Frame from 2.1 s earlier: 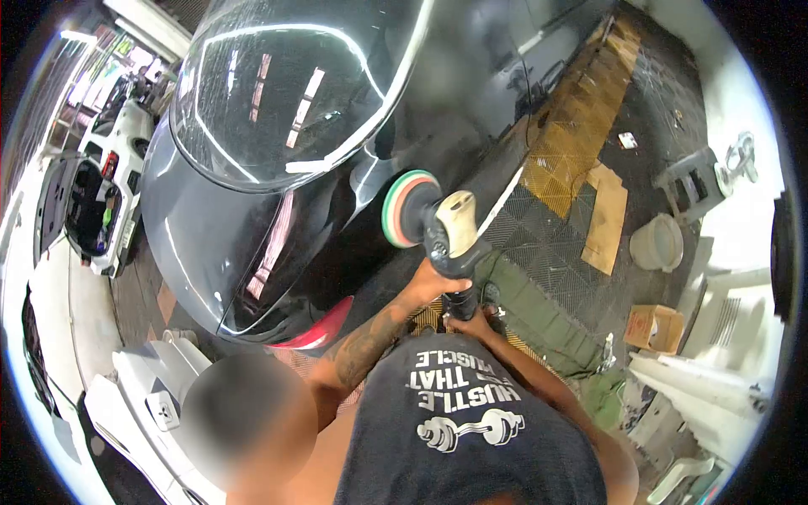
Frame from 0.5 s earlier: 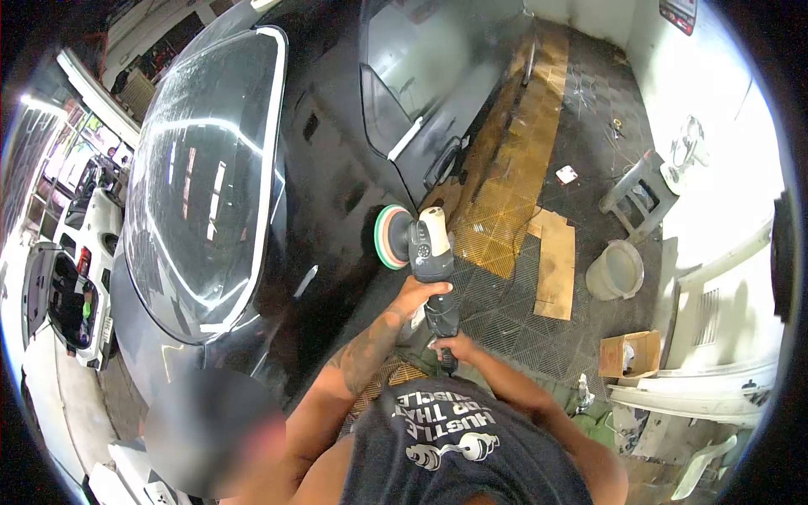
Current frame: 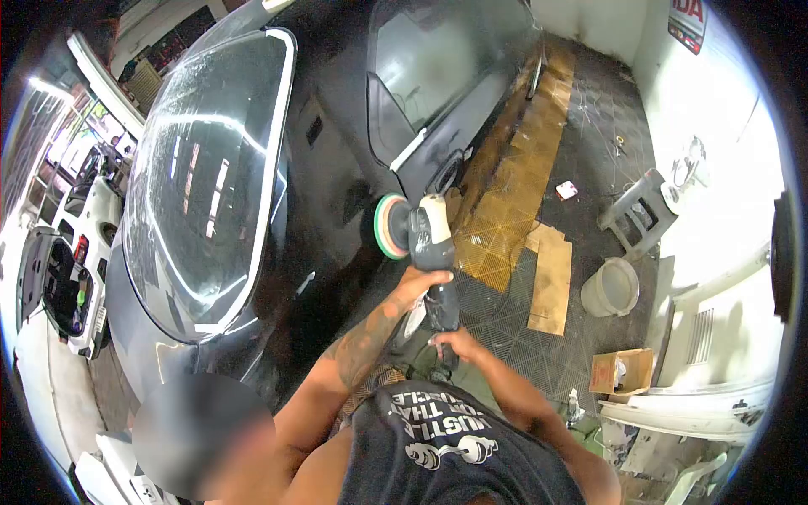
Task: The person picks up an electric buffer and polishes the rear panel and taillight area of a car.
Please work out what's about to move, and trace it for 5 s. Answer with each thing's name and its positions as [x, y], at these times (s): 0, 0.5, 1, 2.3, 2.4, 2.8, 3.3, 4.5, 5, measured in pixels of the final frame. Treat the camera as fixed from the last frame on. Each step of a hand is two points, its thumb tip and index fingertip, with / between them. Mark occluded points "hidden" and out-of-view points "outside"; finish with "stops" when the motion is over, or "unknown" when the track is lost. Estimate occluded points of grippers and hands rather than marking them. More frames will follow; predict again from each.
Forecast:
electric buffer with green pad: [429, 250] [424, 221] [403, 264] [312, 416] [304, 426] [314, 423] [283, 443] [267, 444] [252, 464]
left hand: [450, 275]/[448, 267] [446, 247]/[446, 237] [428, 294]/[426, 272] [325, 464]/[316, 431] [318, 472]/[307, 438] [318, 475]/[311, 443] [304, 489]/[296, 456] [282, 491]/[277, 458] outside/[246, 481]
right hand: [433, 341]/[432, 341] [439, 317]/[440, 310] [428, 355]/[426, 347] [354, 461]/[357, 440] [349, 465]/[353, 444] [352, 470]/[354, 448] [342, 481]/[340, 462] [303, 490]/[310, 478] [282, 504]/[290, 492]

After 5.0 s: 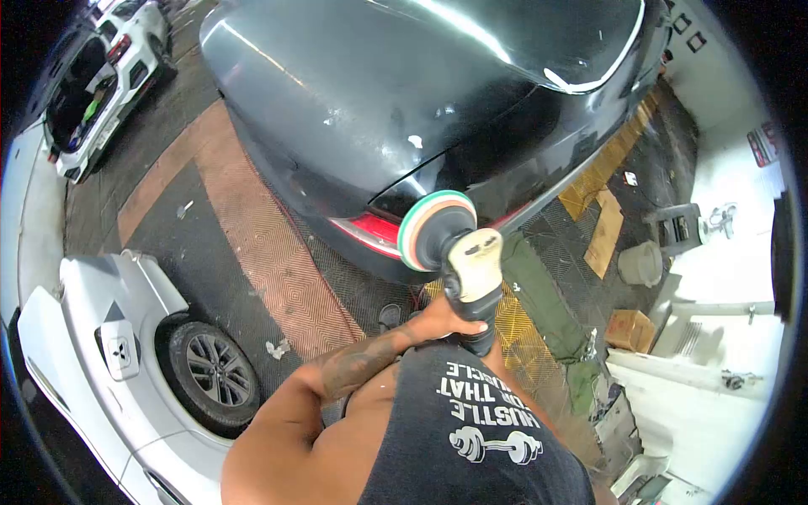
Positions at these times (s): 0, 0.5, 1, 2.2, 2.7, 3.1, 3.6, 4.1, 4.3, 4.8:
electric buffer with green pad: [467, 268] [510, 248] [485, 243] [476, 241] [484, 237] [500, 236] [478, 242] [488, 241] [519, 236] [513, 243]
left hand: [485, 329]/[486, 285] [534, 295]/[536, 272] [521, 281]/[535, 261] [514, 276]/[534, 263] [515, 274]/[533, 258] [529, 272]/[542, 258] [508, 280]/[523, 263] [520, 282]/[530, 264] [550, 273]/[557, 262] [543, 284]/[549, 276]
right hand: [459, 345]/[465, 328] [529, 362]/[540, 355] [562, 365]/[573, 357] [560, 369]/[577, 353] [557, 372]/[574, 359] [562, 372]/[576, 361] [554, 374]/[565, 368] [553, 378]/[567, 364] [558, 381]/[570, 374] [567, 359]/[552, 375]

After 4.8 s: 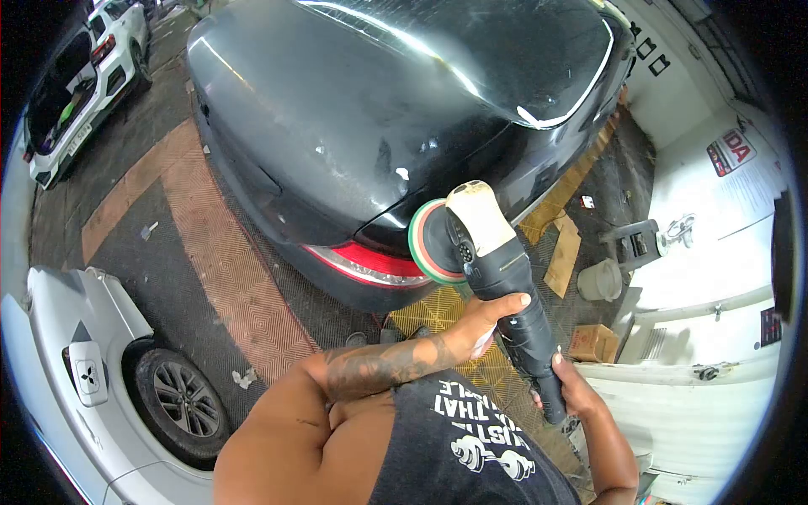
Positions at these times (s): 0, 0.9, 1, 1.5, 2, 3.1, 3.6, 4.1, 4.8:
electric buffer with green pad: [492, 265] [469, 266] [468, 265] [467, 260] [465, 259] [487, 247] [475, 245] [502, 224] [476, 248]
left hand: [524, 298]/[526, 292] [499, 297]/[506, 287] [502, 295]/[508, 288] [505, 287]/[508, 280] [497, 283]/[505, 278] [520, 272]/[525, 267] [509, 266]/[516, 259] [534, 237]/[545, 244] [510, 272]/[515, 260]
right hand: [548, 363]/[534, 380] [526, 399]/[536, 387] [527, 397]/[537, 386] [528, 393]/[539, 381] [530, 390]/[541, 378] [547, 380]/[558, 368] [567, 378]/[565, 372] [588, 338]/[587, 353] [555, 359]/[558, 358]

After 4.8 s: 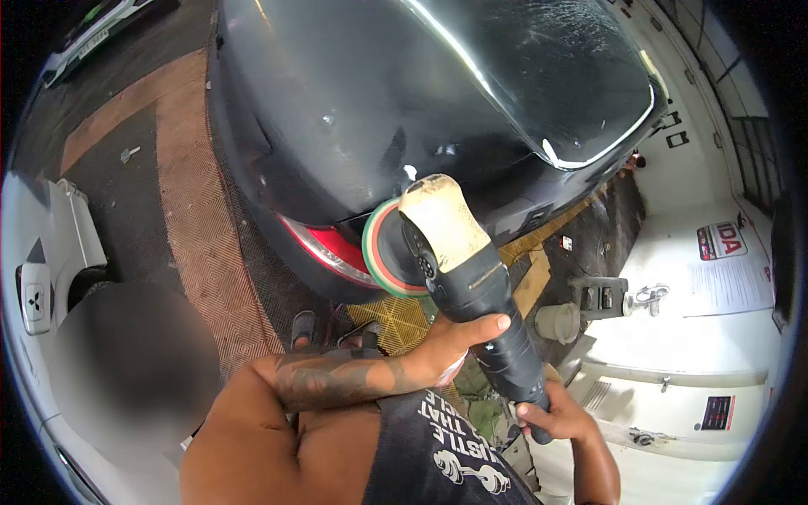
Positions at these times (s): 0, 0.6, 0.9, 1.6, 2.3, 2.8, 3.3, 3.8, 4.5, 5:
electric buffer with green pad: [467, 278] [392, 313] [365, 310] [353, 312] [346, 312] [361, 307] [425, 300] [438, 299] [458, 287] [465, 280]
left hand: [501, 318]/[506, 304] [414, 379]/[439, 331] [379, 379]/[409, 331] [369, 381]/[397, 333] [363, 375]/[392, 329] [371, 382]/[403, 333] [440, 375]/[451, 337] [465, 354]/[474, 340] [483, 330]/[493, 335] [499, 325]/[504, 319]
right hand: [516, 409]/[517, 406] [447, 415]/[451, 395] [420, 406]/[426, 385] [419, 407]/[425, 382] [415, 403]/[421, 379] [412, 404]/[419, 379] [425, 422]/[435, 406] [462, 451]/[466, 439] [477, 444]/[481, 433] [484, 423]/[483, 409]

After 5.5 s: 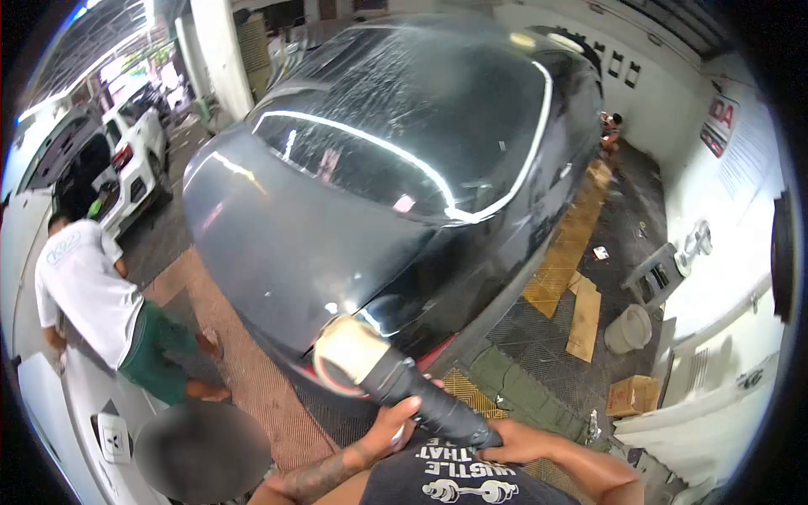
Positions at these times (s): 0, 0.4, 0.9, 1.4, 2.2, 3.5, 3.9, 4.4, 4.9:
electric buffer with green pad: [391, 379] [458, 333] [427, 353] [456, 332] [413, 367] [385, 390] [472, 341] [423, 380] [373, 402]
left hand: [415, 399]/[427, 377] [480, 354]/[487, 344] [455, 370]/[461, 351] [479, 362]/[482, 345] [435, 404]/[442, 382] [413, 413]/[424, 384] [494, 373]/[491, 354] [435, 425]/[439, 400] [373, 451]/[386, 409]
right hand: [478, 453]/[476, 435] [502, 427]/[507, 424] [497, 428]/[494, 413] [479, 434]/[486, 434] [456, 462]/[463, 453] [472, 458]/[471, 440] [472, 433]/[474, 430] [406, 460]/[417, 442] [364, 477]/[373, 448]

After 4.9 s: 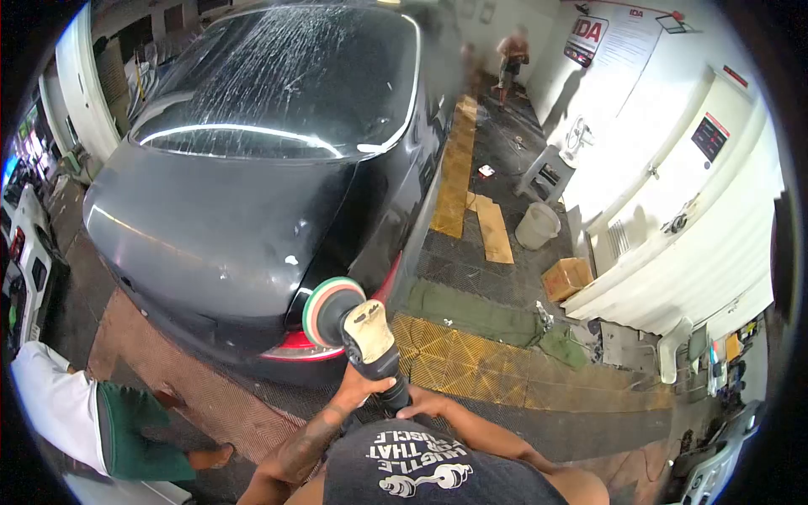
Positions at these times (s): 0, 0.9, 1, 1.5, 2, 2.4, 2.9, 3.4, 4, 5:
electric buffer with green pad: [364, 341] [343, 363] [337, 371] [322, 376] [371, 357] [392, 336] [382, 325] [383, 320] [381, 322] [373, 325]
left hand: [394, 381]/[379, 339] [393, 393]/[382, 352] [390, 397]/[378, 357] [372, 397]/[358, 357] [417, 384]/[404, 353] [431, 368]/[404, 342] [431, 350]/[411, 328] [433, 343]/[414, 323] [424, 331]/[417, 314] [411, 330]/[409, 312]
right hand: [397, 417]/[383, 391] [390, 391]/[374, 361] [387, 395]/[370, 358] [382, 396]/[368, 357] [416, 386]/[400, 359] [427, 383]/[411, 355] [439, 385]/[428, 370] [429, 386]/[427, 378] [472, 381]/[459, 368] [481, 384]/[462, 369]

